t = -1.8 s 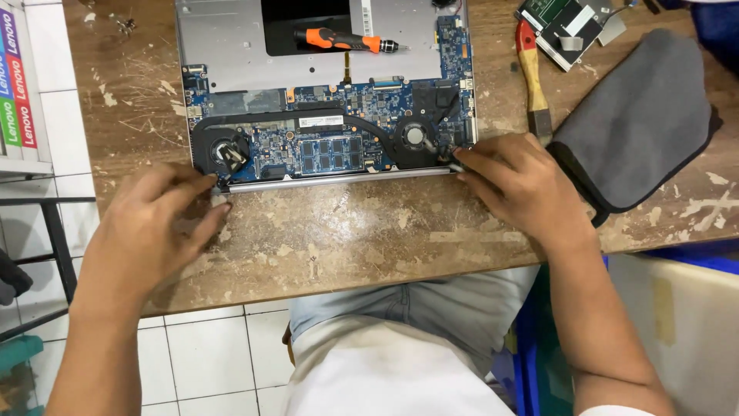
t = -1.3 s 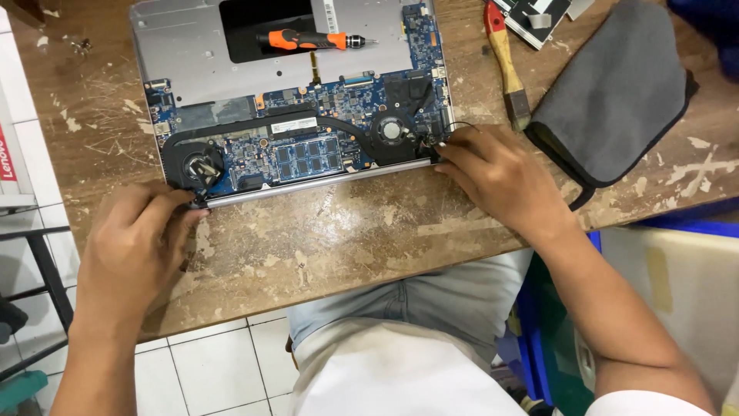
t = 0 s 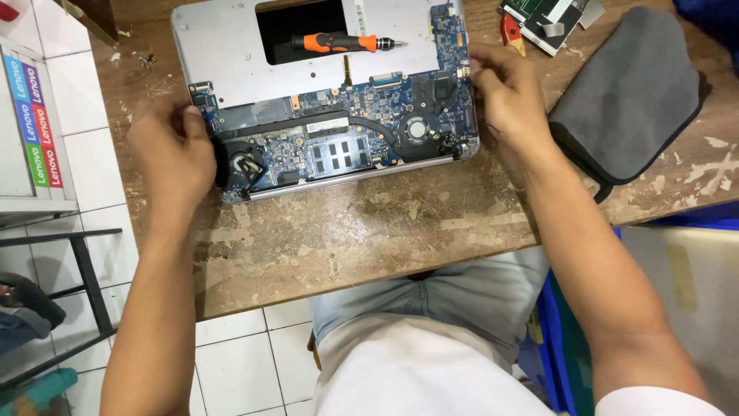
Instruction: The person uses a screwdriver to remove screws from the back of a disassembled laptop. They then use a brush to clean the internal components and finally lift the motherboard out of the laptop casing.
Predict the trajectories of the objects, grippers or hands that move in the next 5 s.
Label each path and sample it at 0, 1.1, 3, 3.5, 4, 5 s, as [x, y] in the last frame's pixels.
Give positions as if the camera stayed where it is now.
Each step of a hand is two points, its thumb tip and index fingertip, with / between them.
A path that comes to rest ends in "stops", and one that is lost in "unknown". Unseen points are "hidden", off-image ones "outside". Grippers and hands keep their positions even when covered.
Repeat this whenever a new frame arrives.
laptop base with motherboard: [327, 90] [325, 97] hidden hidden [339, 126] [336, 115]
orange and black screwdriver: [344, 43] [360, 144] hidden hidden hidden hidden
left hand: [190, 111]/[193, 106] [191, 134]/[184, 85] unknown
right hand: [475, 71]/[458, 49] [522, 74]/[501, 81] unknown

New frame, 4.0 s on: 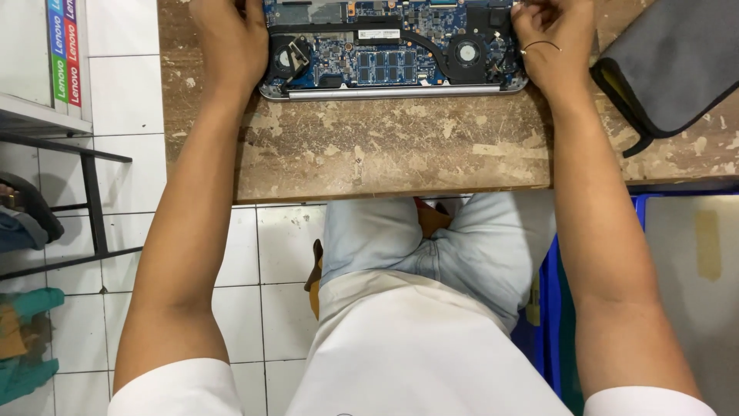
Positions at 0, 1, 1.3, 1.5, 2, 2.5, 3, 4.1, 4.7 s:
laptop base with motherboard: [390, 32] [391, 14] [393, 9] [392, 8] [392, 9] [392, 13] [392, 4] [391, 5] outside
left hand: outside [280, 101]/[277, 88] [279, 100]/[276, 87] [279, 99]/[277, 86] [279, 101]/[278, 85] [280, 102]/[277, 86] [280, 98]/[279, 90] [278, 81]/[252, 50] [244, 31]/[250, 19]
right hand: [520, 3]/[518, 8] [516, 12]/outside [518, 13]/[526, 1] [518, 13]/[526, 1] [518, 13]/[527, 1] [516, 11]/outside [518, 13]/[527, 2] [526, 8]/[526, 2] outside

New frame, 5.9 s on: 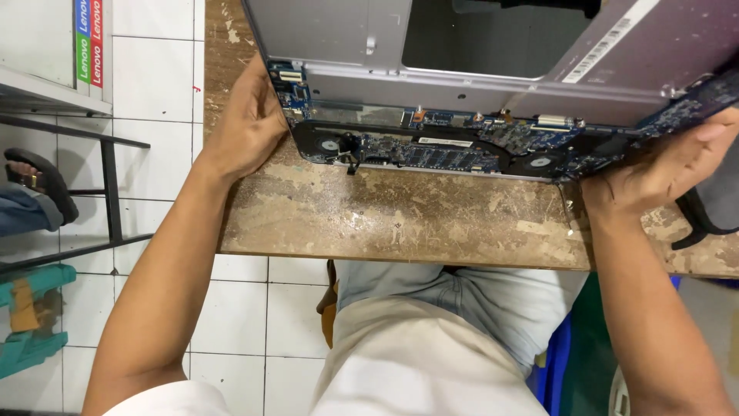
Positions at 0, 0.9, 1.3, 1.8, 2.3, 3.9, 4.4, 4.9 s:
laptop base with motherboard: [462, 81] [455, 129] [463, 83] [455, 72] [457, 73] [457, 111] [450, 126] [449, 248]
left hand: [310, 110]/[307, 50] [292, 139]/[316, 64] [301, 93]/[309, 91] [309, 85]/[303, 81] [305, 83]/[300, 85] [298, 149]/[270, 131] [300, 155]/[274, 147] [304, 164]/[286, 144]
right hand: [713, 141]/[716, 101] [701, 187]/outside [722, 125]/outside [646, 50]/[635, 90] [650, 54]/[633, 89] [665, 139]/[699, 157] [610, 184]/[652, 144] [603, 206]/[593, 190]

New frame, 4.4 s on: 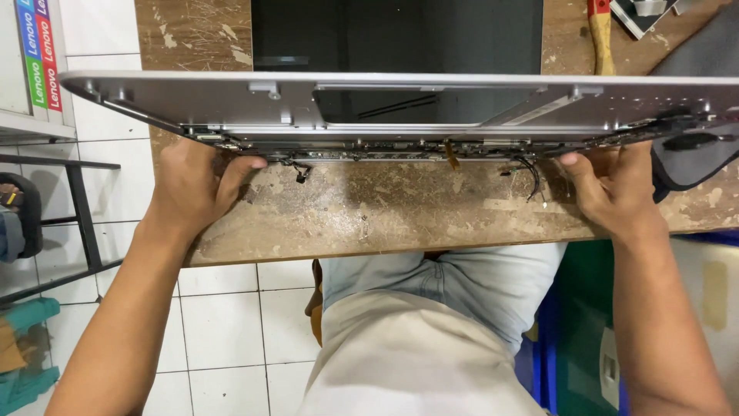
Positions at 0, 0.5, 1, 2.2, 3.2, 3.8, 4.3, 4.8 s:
laptop base with motherboard: [404, 116] [417, 238] [405, 91] [353, 19] [329, 54] [374, 63] [363, 55] [411, 62]
HP laptop screen panel: [396, 39] [396, 39] [396, 39] [396, 39] [510, 149] [515, 200] [515, 191] [543, 226]
left hand: [256, 161]/[229, 156] [261, 170]/[236, 151] [248, 136]/[225, 133] [169, 4]/[176, 15] [195, 74]/[203, 62] [256, 79]/[258, 75] [252, 83]/[254, 79] [337, 138]/[283, 111]
right hand: [569, 157]/[604, 113] [567, 179]/[555, 164] [576, 130]/[594, 108] [571, 59]/[559, 18] [526, 257]/[535, 249] [547, 324]/[562, 313] [571, 302]/[539, 320] [546, 331]/[546, 310]

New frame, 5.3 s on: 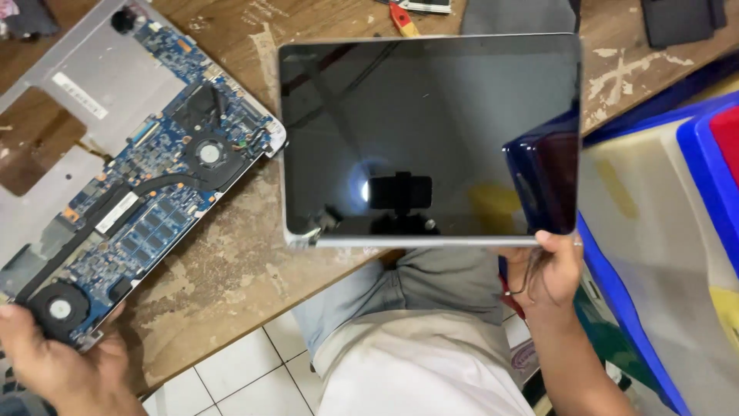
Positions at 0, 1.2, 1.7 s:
laptop base with motherboard: [110, 173] [102, 209] [105, 215]
HP laptop screen panel: [430, 141] outside outside
left hand: [12, 307]/[30, 268] [31, 346]/[46, 351] [44, 342]/[42, 391]
right hand: [541, 239]/[546, 261] [519, 8]/outside [527, 16]/[499, 48]

